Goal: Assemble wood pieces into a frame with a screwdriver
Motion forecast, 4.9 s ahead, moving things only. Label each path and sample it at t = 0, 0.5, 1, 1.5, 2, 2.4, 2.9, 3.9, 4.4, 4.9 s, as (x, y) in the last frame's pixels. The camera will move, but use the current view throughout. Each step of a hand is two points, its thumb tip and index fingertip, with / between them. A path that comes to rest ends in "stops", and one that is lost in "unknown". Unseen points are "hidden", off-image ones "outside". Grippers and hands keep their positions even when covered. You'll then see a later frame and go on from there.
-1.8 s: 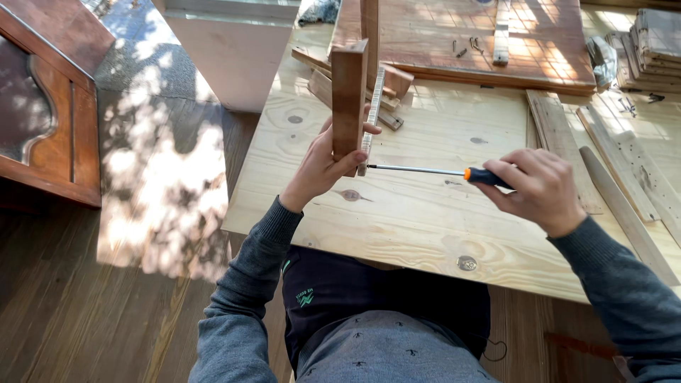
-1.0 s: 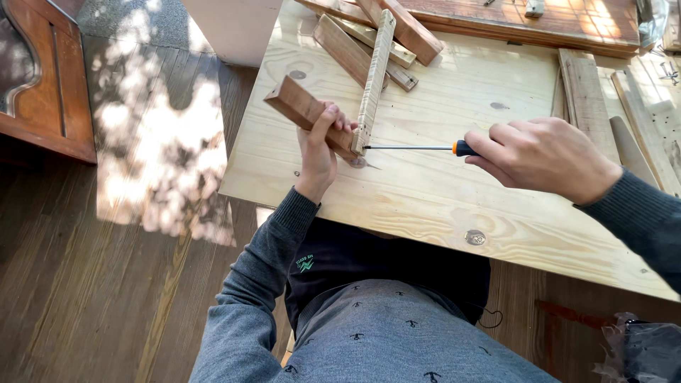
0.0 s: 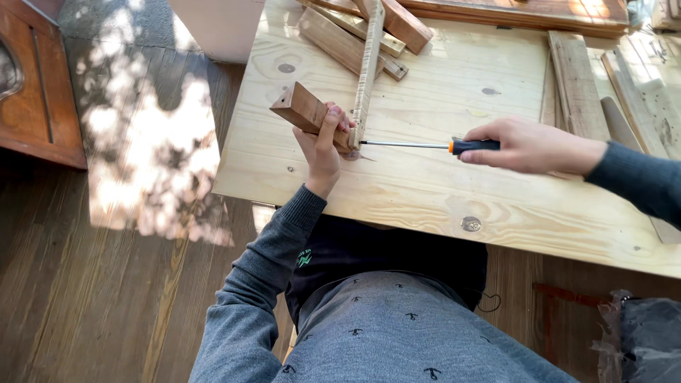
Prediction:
black and orange screwdriver: (438, 146) (425, 144) (424, 158) (425, 160) (425, 158) (416, 141) (415, 136) (420, 148) (426, 119) (419, 123)
U-shaped wooden frame: (367, 71) (357, 74) (361, 76) (363, 78) (361, 76) (349, 71) (349, 62) (359, 68) (356, 34) (347, 45)
left hand: (335, 107)/(334, 117) (330, 104)/(333, 119) (346, 103)/(347, 118) (335, 104)/(337, 124) (333, 103)/(336, 124) (318, 100)/(321, 121) (300, 94)/(301, 106) (319, 119)/(349, 94) (345, 93)/(349, 60) (330, 74)/(330, 83)
right hand: (462, 158)/(462, 152) (448, 152)/(466, 138) (447, 174)/(448, 174) (446, 160)/(447, 181) (458, 170)/(475, 157) (457, 152)/(474, 140) (455, 151)/(474, 141) (461, 163)/(471, 149) (466, 135)/(478, 119) (447, 134)/(468, 123)

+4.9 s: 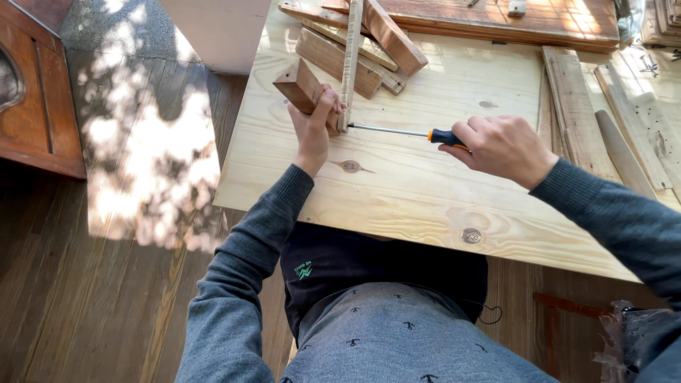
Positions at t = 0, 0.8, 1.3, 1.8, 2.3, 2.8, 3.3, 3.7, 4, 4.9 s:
black and orange screwdriver: (420, 134) (418, 136) (426, 131) (427, 136) (429, 139) (430, 141) (428, 133) (429, 133) (430, 131) (448, 126)
left hand: (333, 88)/(333, 96) (332, 87)/(333, 95) (343, 88)/(344, 96) (340, 91)/(340, 99) (342, 94)/(342, 100) (345, 96)/(344, 98) (340, 95)/(338, 98) (344, 94)/(343, 97) (339, 92)/(339, 96) (344, 95)/(347, 101)
right hand: (449, 145)/(469, 135) (448, 145)/(472, 137) (455, 154)/(470, 151) (458, 148)/(472, 144) (451, 150)/(468, 138) (443, 160)/(468, 160) (442, 142)/(465, 139) (439, 148)/(459, 151) (442, 134)/(463, 127) (464, 137)/(476, 151)

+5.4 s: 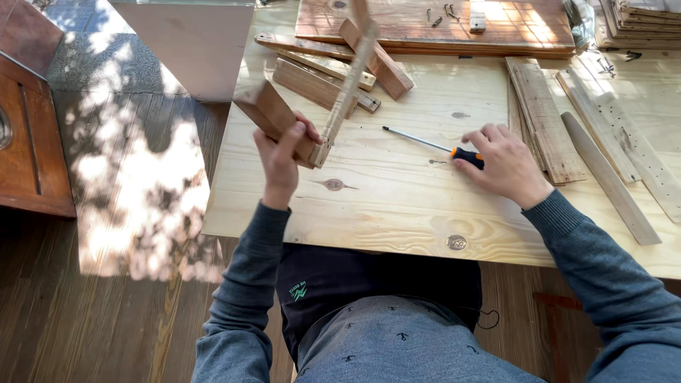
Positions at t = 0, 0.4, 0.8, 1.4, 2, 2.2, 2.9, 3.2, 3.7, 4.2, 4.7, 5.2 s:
black and orange screwdriver: (443, 149) (464, 157) (464, 157) (464, 157) (464, 157) (464, 157) (464, 157) (464, 157) (464, 157) (464, 157) (480, 121) (482, 115)
U-shaped wooden frame: (347, 94) (365, 152) (359, 149) (358, 150) (358, 151) (358, 152) (365, 154) (363, 153) (364, 151) (356, 150) (373, 141) (378, 169)
left hand: (304, 121)/(309, 124) (287, 81)/(317, 104) (261, 74)/(297, 103) (273, 75)/(305, 109) (350, 168)/(345, 142) (349, 164)/(344, 143) (352, 167)/(348, 147) (351, 166)/(347, 146) (352, 166)/(347, 146) (353, 162)/(341, 144) (360, 154)/(356, 134) (368, 174)/(363, 155)
right hand: (456, 162)/(465, 143) (393, 150)/(401, 126) (382, 156)/(389, 136) (383, 160)/(387, 137) (369, 160)/(371, 140) (395, 155)/(389, 140) (534, 250)/(527, 261) (527, 254)/(528, 264) (645, 235)/(651, 255) (448, 149)/(462, 109) (482, 141)/(488, 134) (445, 161)/(426, 143)

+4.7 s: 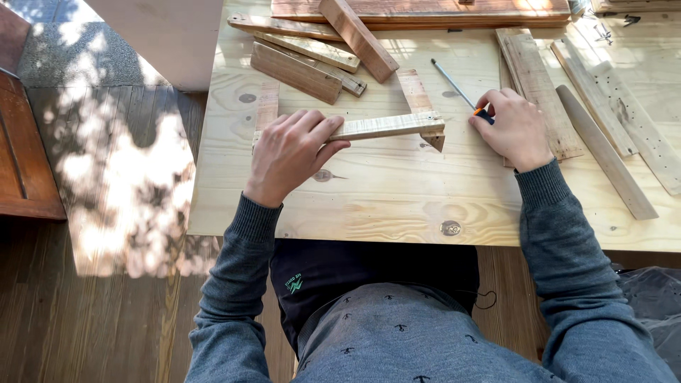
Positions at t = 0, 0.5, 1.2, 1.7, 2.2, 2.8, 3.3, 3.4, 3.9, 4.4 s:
U-shaped wooden frame: (358, 129) (366, 157) (362, 161) (357, 165) (357, 164) (361, 137) (354, 81) (353, 78) (364, 84) (366, 91)
thin wooden slat with end holes: (315, 64) (315, 64) (315, 64) (317, 71) (311, 67) (330, 82) (309, 135) (314, 134) (256, 116) (251, 119)
left hand: (345, 143)/(340, 122) (355, 163)/(349, 143) (346, 97)/(362, 86) (335, 93)/(353, 79) (338, 108)/(348, 87) (337, 74)/(340, 71) (317, 137)/(319, 135) (322, 137)/(324, 132) (287, 100)/(263, 87) (281, 118)/(285, 111)
right hand: (474, 121)/(479, 113) (435, 144)/(415, 127) (444, 149)/(411, 134) (429, 153)/(409, 141) (417, 158)/(408, 142) (413, 159)/(411, 127) (426, 127)/(437, 108) (427, 124)/(439, 106) (443, 71)/(432, 90) (457, 64)/(442, 79)

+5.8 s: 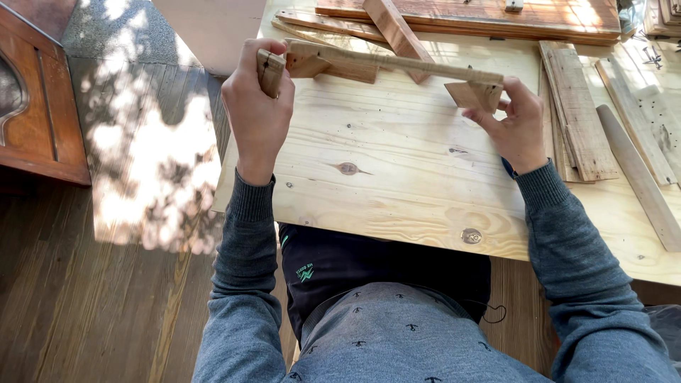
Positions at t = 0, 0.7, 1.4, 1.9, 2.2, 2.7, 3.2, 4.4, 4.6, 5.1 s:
U-shaped wooden frame: (394, 62) (375, 146) (395, 117) stops
thin wooden slat with end holes: (267, 81) (332, 157) (354, 124) (348, 118) (344, 120) (346, 126) (370, 151) (372, 153) (373, 154) (363, 147)
small dark screw: hidden hidden hidden hidden hidden hidden (427, 83) (435, 97) (434, 97) (419, 81)
left hand: (281, 73)/(279, 56) (339, 135)/(356, 86) (415, 95)/(409, 93) (384, 75)/(390, 62) (382, 62)/(390, 49) (386, 69)/(386, 69) (418, 101)/(423, 89) (415, 95)/(428, 93) (415, 94)/(428, 90) (402, 82)/(417, 69)
right hand: (464, 108)/(486, 90) (455, 122)/(437, 112) (484, 46)/(481, 45) outside (487, 6)/(494, 1) (480, 2)/(484, 3) (426, 89)/(428, 84) (441, 94)/(446, 95) (436, 96)/(443, 99) (467, 106)/(489, 104)

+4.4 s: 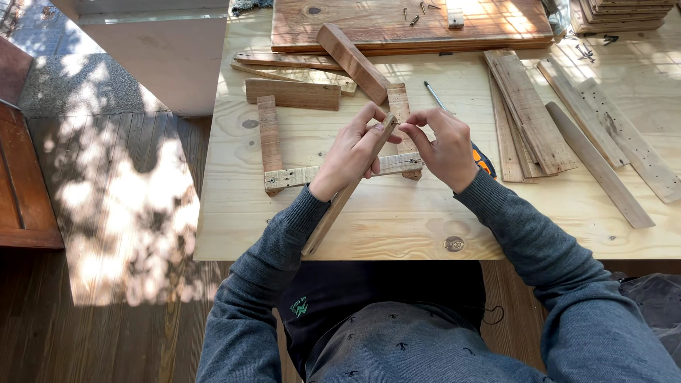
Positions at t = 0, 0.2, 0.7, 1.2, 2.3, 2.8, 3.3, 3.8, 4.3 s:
black and orange screwdriver: (443, 109) (443, 109) (443, 109) (473, 93) (443, 127) (441, 116) (430, 114) stops
thin wooden slat with end holes: (348, 188) (350, 188) (338, 182) (318, 173) (311, 172) (313, 170) (310, 171) (314, 170) (316, 170)
small dark screw: (399, 126) (399, 126) (382, 114) (353, 100) (344, 102) (342, 98) stops
left hand: (380, 129)/(392, 125) (380, 128)/(391, 122) (366, 117)/(378, 103) (338, 95)/(353, 98) (331, 82)/(340, 95) (327, 82)/(337, 92) (317, 83)/(330, 89) stops
right hand: (404, 122)/(409, 122) (400, 125)/(408, 127) (431, 130)/(451, 124) (504, 111)/(487, 97) (454, 133)/(458, 120) (477, 106)/(466, 105) (479, 111)/(463, 111) (474, 118)/(484, 94) (493, 107)/(484, 96)

